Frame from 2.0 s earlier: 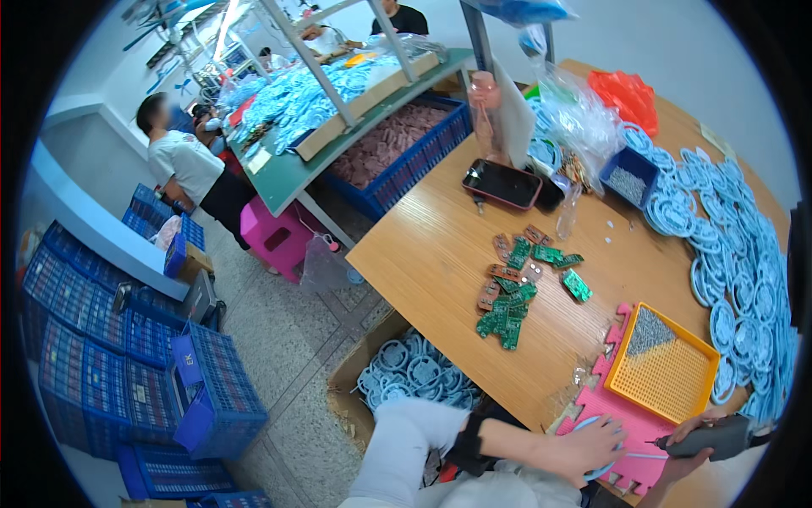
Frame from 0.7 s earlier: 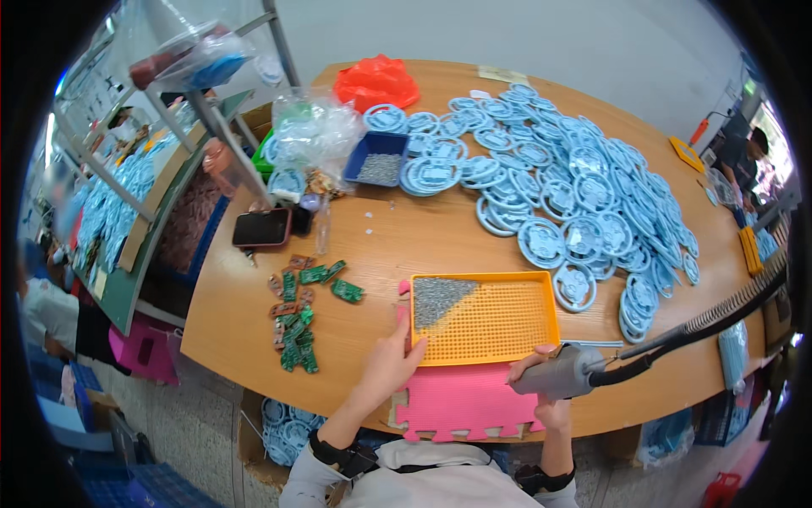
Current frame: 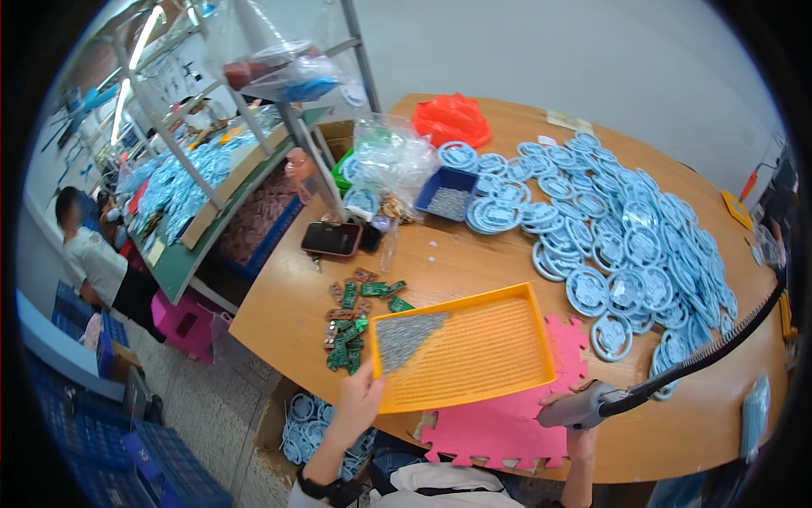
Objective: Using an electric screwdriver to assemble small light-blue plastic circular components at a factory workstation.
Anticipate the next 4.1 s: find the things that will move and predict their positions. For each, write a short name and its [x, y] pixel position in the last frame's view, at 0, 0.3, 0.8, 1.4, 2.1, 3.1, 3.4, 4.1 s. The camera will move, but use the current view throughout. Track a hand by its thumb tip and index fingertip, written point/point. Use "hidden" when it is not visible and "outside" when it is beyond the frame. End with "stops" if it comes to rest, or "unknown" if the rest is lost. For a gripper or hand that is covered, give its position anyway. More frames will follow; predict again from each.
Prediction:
yellow perforated screw tray: [462, 348] [338, 405] [332, 432] [300, 463] [298, 470] [272, 472] [300, 469] [301, 466]
gray electric screwdriver: [577, 408] [575, 385] [552, 347] stops
left hand: [380, 378]/[384, 358] [279, 450]/[272, 427] [279, 464]/[268, 441] [269, 502]/[256, 485] outside/[271, 500] outside/[249, 500] outside/[275, 502] [278, 507]/[264, 494]
right hand: [565, 426]/[568, 387] [617, 404]/[586, 360] [463, 433]/[466, 400] [360, 442]/[350, 417] [340, 448]/[324, 425] [316, 449]/[301, 427] [335, 441]/[322, 423] [337, 436]/[327, 420]

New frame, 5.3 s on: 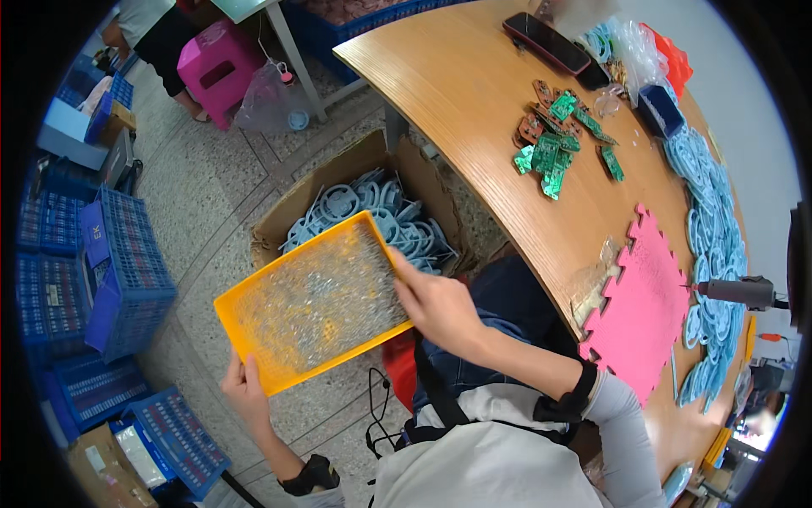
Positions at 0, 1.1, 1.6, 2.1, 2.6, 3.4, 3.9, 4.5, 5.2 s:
yellow perforated screw tray: [315, 304] [363, 296] [346, 285] [300, 297] [281, 305] [271, 319] [292, 317] [326, 294] [289, 305]
left hand: [254, 353]/[238, 332] [288, 345]/[283, 323] [278, 338]/[265, 314] [245, 358]/[228, 340] [230, 369]/[211, 353] [221, 378]/[204, 360] [232, 378]/[214, 359] [256, 353]/[237, 330] [241, 364]/[221, 349]
right hand: [401, 284]/[392, 249] [434, 271]/[427, 249] [434, 258]/[431, 229] [382, 267]/[373, 233] [359, 274]/[344, 234] [347, 285]/[332, 247] [372, 287]/[360, 252] [417, 265]/[411, 228] [365, 277]/[351, 240]

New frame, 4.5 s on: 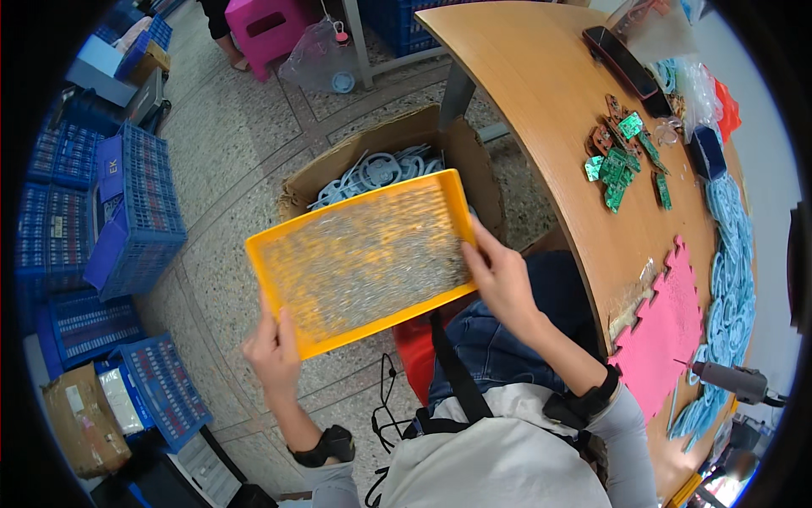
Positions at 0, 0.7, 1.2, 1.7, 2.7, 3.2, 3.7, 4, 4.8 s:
yellow perforated screw tray: [364, 263] [319, 269] [336, 272] [317, 268] [399, 346] [549, 327] [647, 280] [669, 279] [680, 297]
gray electric screwdriver: [731, 378] [731, 378] [731, 378] [731, 378] [731, 378] [731, 378] [743, 361] [735, 414] [723, 414]
left hand: [272, 316]/[256, 288] [252, 325]/[233, 306] [255, 331]/[234, 305] [253, 342]/[226, 318] [342, 290]/[308, 307] [523, 267]/[484, 293] [647, 242]/[629, 258] [668, 274]/[655, 281] [675, 327]/[657, 337]
right hand: [466, 249]/[465, 210] [411, 251]/[404, 210] [434, 242]/[428, 217] [424, 236]/[418, 206] [505, 266]/[485, 233] [675, 269]/[677, 245] [722, 345]/[739, 333] [720, 398]/[737, 387] [705, 400]/[725, 388]

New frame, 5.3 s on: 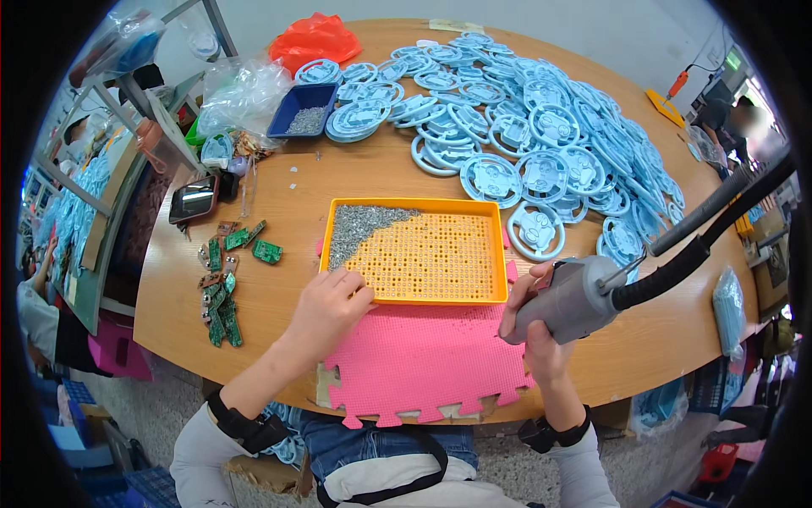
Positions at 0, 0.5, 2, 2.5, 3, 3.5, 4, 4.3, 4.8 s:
yellow perforated screw tray: [414, 253] [415, 253] [413, 277] stops
gray electric screwdriver: [566, 302] [573, 319] [451, 325] [455, 319] [463, 332] [462, 321] [466, 329] [545, 322] [521, 315]
pile of green and brown circuit boards: [223, 282] [223, 282] [223, 282] [223, 282] [223, 282] [223, 282] [223, 282] [223, 282] [247, 259]
left hand: [365, 306]/[363, 298] [371, 326]/[371, 322] [385, 385]/[397, 363] [378, 376]/[396, 355] [375, 379]/[395, 357] [377, 381]/[397, 356] [389, 372]/[398, 330] [248, 289]/[227, 263] [268, 274]/[242, 257]
right hand: [511, 325]/[526, 269] [526, 341]/[541, 275] [483, 422]/[493, 338] [488, 408]/[494, 335] [494, 419]/[496, 347] [495, 362]/[495, 350] [510, 406]/[498, 335] [523, 349]/[536, 293] [344, 326]/[343, 289]

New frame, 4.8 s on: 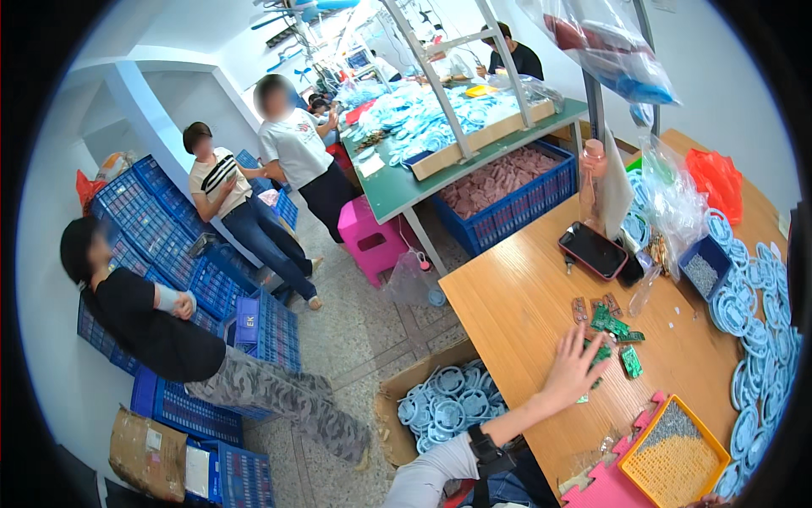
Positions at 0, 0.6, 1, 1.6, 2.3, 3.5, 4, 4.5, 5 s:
light-blue plastic wheel: [735, 309] [735, 309] [729, 311] [676, 412] outside outside outside outside outside
brown circuit board: hidden hidden hidden hidden hidden [632, 375] [622, 394] [615, 454] outside
pile of green and brown circuit boards: [599, 337] [638, 366] [642, 378] stops
left hand: [603, 362]/[596, 330] [684, 378]/[692, 348] [716, 336]/[726, 314] [663, 404]/[684, 391] outside [634, 370]/[633, 366] [628, 400]/[624, 400] [605, 470]/[610, 465] outside
right hand: [629, 458]/[644, 430] outside/[698, 497] outside/[703, 497] unknown

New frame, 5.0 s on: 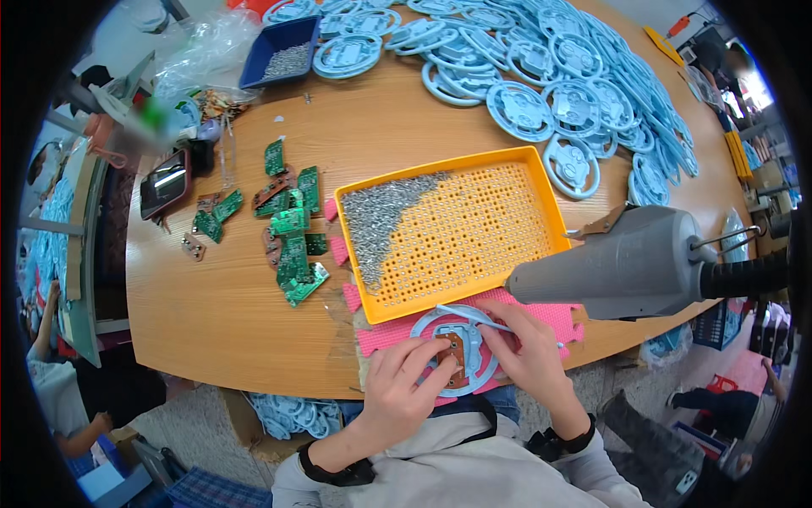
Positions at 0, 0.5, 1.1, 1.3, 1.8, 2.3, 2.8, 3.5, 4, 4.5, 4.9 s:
gray electric screwdriver: [615, 267] [615, 267] [615, 267] [615, 267] [615, 267] [615, 267] [615, 267] [615, 267] [639, 289] [658, 309] [643, 298]
thin light-blue plastic rod: [495, 325] [497, 328] [560, 330] [534, 333] [531, 331] [529, 324] [520, 314] [523, 310] [515, 304] stops
left hand: [437, 379]/[448, 360] [445, 373]/[448, 349] [453, 378]/[444, 349] [453, 376]/[445, 347] [452, 375]/[445, 348] [454, 380]/[447, 350] [455, 375]/[448, 347] [458, 376]/[450, 352] [459, 376]/[449, 355] [461, 381]/[453, 359] [460, 383]/[449, 360]
right hand: [486, 335]/[483, 308] [482, 336]/[479, 309] [547, 337]/[537, 321] [528, 341]/[514, 329] [524, 343]/[507, 329] [526, 338]/[498, 328] [523, 329]/[494, 321] [510, 332]/[500, 318] [559, 309]/[570, 200] [654, 369]/[626, 238] [622, 356]/[595, 233]

